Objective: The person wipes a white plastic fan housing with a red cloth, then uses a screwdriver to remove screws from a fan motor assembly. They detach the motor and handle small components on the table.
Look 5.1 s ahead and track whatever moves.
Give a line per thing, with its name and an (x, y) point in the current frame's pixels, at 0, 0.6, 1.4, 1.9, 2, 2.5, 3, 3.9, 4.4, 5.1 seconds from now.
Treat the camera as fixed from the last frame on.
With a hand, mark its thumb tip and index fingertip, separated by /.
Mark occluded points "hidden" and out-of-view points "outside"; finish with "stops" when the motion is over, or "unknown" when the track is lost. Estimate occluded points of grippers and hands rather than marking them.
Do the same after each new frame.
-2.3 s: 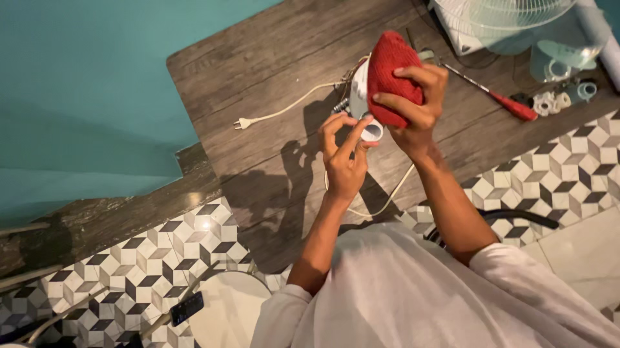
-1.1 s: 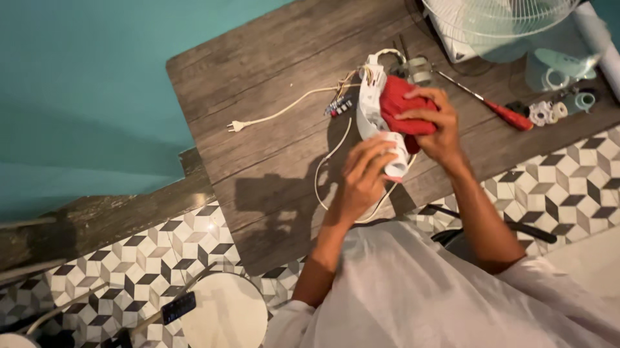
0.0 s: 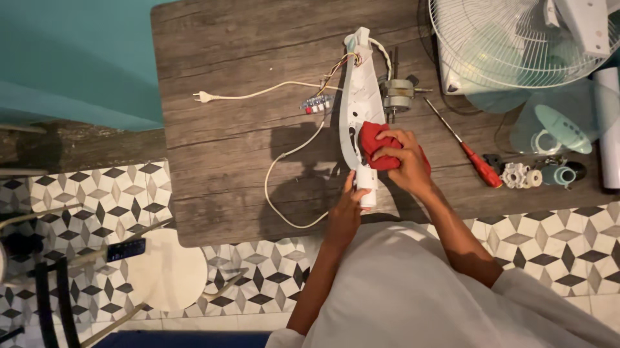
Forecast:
red cloth: (382, 147) (363, 165) (385, 116) (362, 105) (365, 108) (358, 113) (362, 110) (378, 118) (384, 153) (390, 165)
white plastic fan housing: (359, 108) (359, 112) (349, 108) (345, 118) (342, 119) (340, 116) (337, 116) (342, 114) (344, 111) (346, 110)
left hand: (359, 200)/(367, 189) (345, 209)/(340, 190) (360, 166)/(321, 141) (369, 163)/(331, 144) (369, 163)/(331, 144) (368, 165)/(337, 145) (369, 162)/(338, 146) (371, 162)/(334, 145) (373, 160)/(334, 145) (371, 165)/(330, 145)
right hand: (392, 167)/(376, 158) (363, 180)/(358, 173) (392, 96)/(393, 83) (350, 91)/(349, 80) (353, 91)/(354, 84) (344, 94)/(348, 90) (347, 97)/(344, 86) (367, 109)/(355, 95) (382, 146)/(369, 138) (390, 157)/(384, 139)

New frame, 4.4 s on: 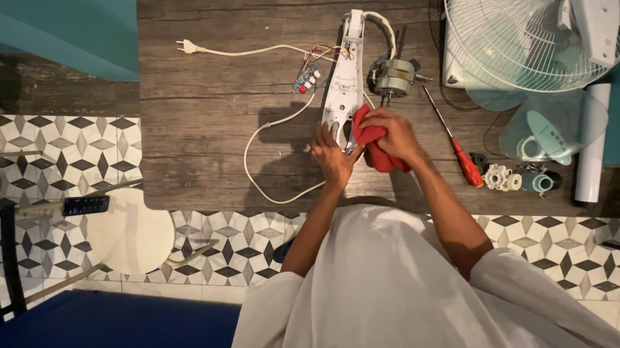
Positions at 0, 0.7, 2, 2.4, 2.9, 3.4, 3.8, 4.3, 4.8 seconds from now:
red cloth: (376, 140) (380, 154) (389, 137) (375, 131) (378, 134) (384, 133) (381, 133) (374, 120) (374, 134)
white plastic fan housing: (345, 89) (349, 88) (436, 70) stops
left hand: (363, 146)/(325, 123) (360, 151)/(321, 123) (386, 135)/(379, 117) (372, 127)/(351, 106) (374, 131)/(353, 114) (374, 124)/(372, 126) (378, 127)/(375, 112) (375, 127)/(358, 98) (372, 146)/(342, 106)
right hand: (376, 133)/(363, 122) (381, 145)/(379, 125) (431, 123)/(411, 108) (407, 126)/(404, 112) (397, 144)/(397, 107) (414, 132)/(400, 111) (411, 141)/(404, 103) (399, 117)/(389, 110) (379, 135)/(402, 101)

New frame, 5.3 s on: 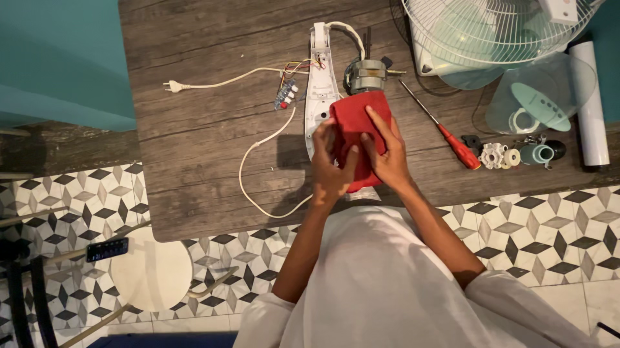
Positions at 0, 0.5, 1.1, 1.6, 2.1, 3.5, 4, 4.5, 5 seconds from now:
red cloth: (361, 138) (366, 135) (384, 143) (369, 118) (354, 100) (344, 96) (355, 97) (357, 103) (354, 118)
white plastic fan housing: (321, 97) (321, 97) (321, 97) (295, 105) (285, 98) (278, 97) (278, 100) stops
left hand: (354, 147)/(333, 118) (365, 165)/(342, 128) (374, 177)/(358, 145) (344, 156)/(297, 143) (344, 156)/(301, 147) stops
right hand: (363, 135)/(371, 105) (367, 138)/(377, 106) (382, 125)/(389, 110) (337, 119)/(324, 106) (319, 117)/(320, 113) (315, 132)/(317, 130) (322, 128)/(320, 121) (319, 129)/(321, 126) (313, 132)/(310, 130)

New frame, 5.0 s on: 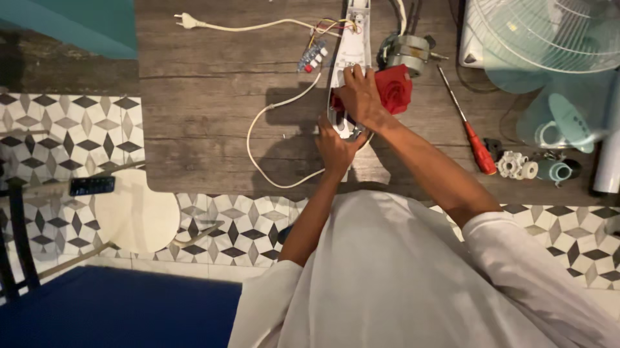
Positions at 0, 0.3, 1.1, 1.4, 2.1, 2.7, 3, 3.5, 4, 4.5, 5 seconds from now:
red cloth: (389, 91) (387, 88) (383, 99) (384, 93) (382, 106) (385, 105) (388, 107) (380, 111) (384, 109) (392, 104) (396, 123)
white plastic fan housing: (352, 62) (349, 61) (347, 67) (348, 72) (346, 76) (345, 78) (345, 78) (344, 79) (343, 79) (340, 82) (346, 87)
left hand: (370, 132)/(325, 112) (367, 132)/(321, 112) (364, 136)/(321, 110) (363, 137)/(318, 112) (362, 141)/(319, 113) (362, 142)/(319, 113) (362, 140)/(320, 114) (357, 143)/(319, 115) (358, 142)/(320, 113) (358, 143)/(317, 111) (288, 136)/(287, 126)
right hand: (340, 97)/(338, 94) (339, 108)/(336, 103) (335, 117)/(333, 113) (343, 119)/(335, 123) (340, 129)/(329, 130) (339, 130)/(331, 127) (338, 124)/(331, 119) (336, 129)/(328, 115) (332, 122)/(330, 113) (351, 114)/(333, 102) (393, 125)/(412, 99)

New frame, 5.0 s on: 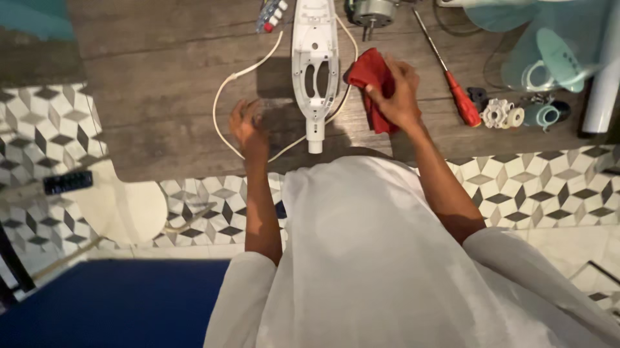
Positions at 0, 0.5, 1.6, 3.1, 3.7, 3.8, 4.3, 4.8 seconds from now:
red cloth: (375, 85) (373, 81) (395, 93) (395, 93) (387, 87) (387, 83) (335, 81) (303, 50)
white plastic fan housing: (315, 60) (315, 60) (315, 60) (321, 34) (320, 41) (322, 41) (315, 42) (302, 25)
small metal screw: (254, 113) (258, 110) (398, 101) hidden hidden hidden hidden hidden
left hand: (259, 115)/(256, 104) (265, 108)/(264, 107) (388, 102)/(386, 95) (364, 106)/(363, 93) (350, 110)/(312, 76) (347, 113)/(306, 81) (331, 117)/(313, 97) (318, 111)/(304, 96)
right hand: (370, 89)/(387, 56) (381, 103)/(387, 82) (399, 109)/(405, 96) (538, 110)/(541, 108) (372, 103)/(368, 75) (380, 96)/(378, 71) (330, 102)/(332, 72) (297, 59)/(293, 32)

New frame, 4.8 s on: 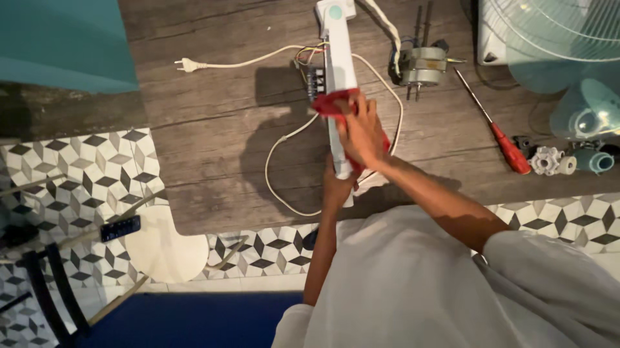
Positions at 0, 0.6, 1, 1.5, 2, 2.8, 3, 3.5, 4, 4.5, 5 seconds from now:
red cloth: (345, 112) (335, 75) (351, 127) (330, 47) (363, 147) (368, 120) (366, 163) (361, 135) (370, 155) (369, 144) (369, 136)
white plastic fan housing: (340, 82) (332, 102) (338, 93) (336, 102) (345, 95) (342, 104) (342, 104) (339, 104) (340, 95) (338, 93) (334, 100)
left hand: (361, 167)/(345, 150) (352, 160)/(340, 148) (354, 167)/(341, 153) (353, 156)/(332, 145) (365, 164)/(328, 140) (361, 174)/(328, 144) (361, 167)/(325, 142) (362, 170)/(325, 141) (364, 168)/(329, 141) (367, 164)/(331, 143) (366, 169)/(328, 144)
right hand: (341, 123)/(338, 101) (333, 68)/(333, 49) (343, 126)/(347, 108) (313, 38)/(320, 24) (358, 151)/(359, 136) (358, 116)/(360, 104) (368, 169)/(365, 159) (358, 132)/(351, 118) (364, 151)/(365, 142) (359, 135)/(358, 121) (356, 123)/(355, 107)

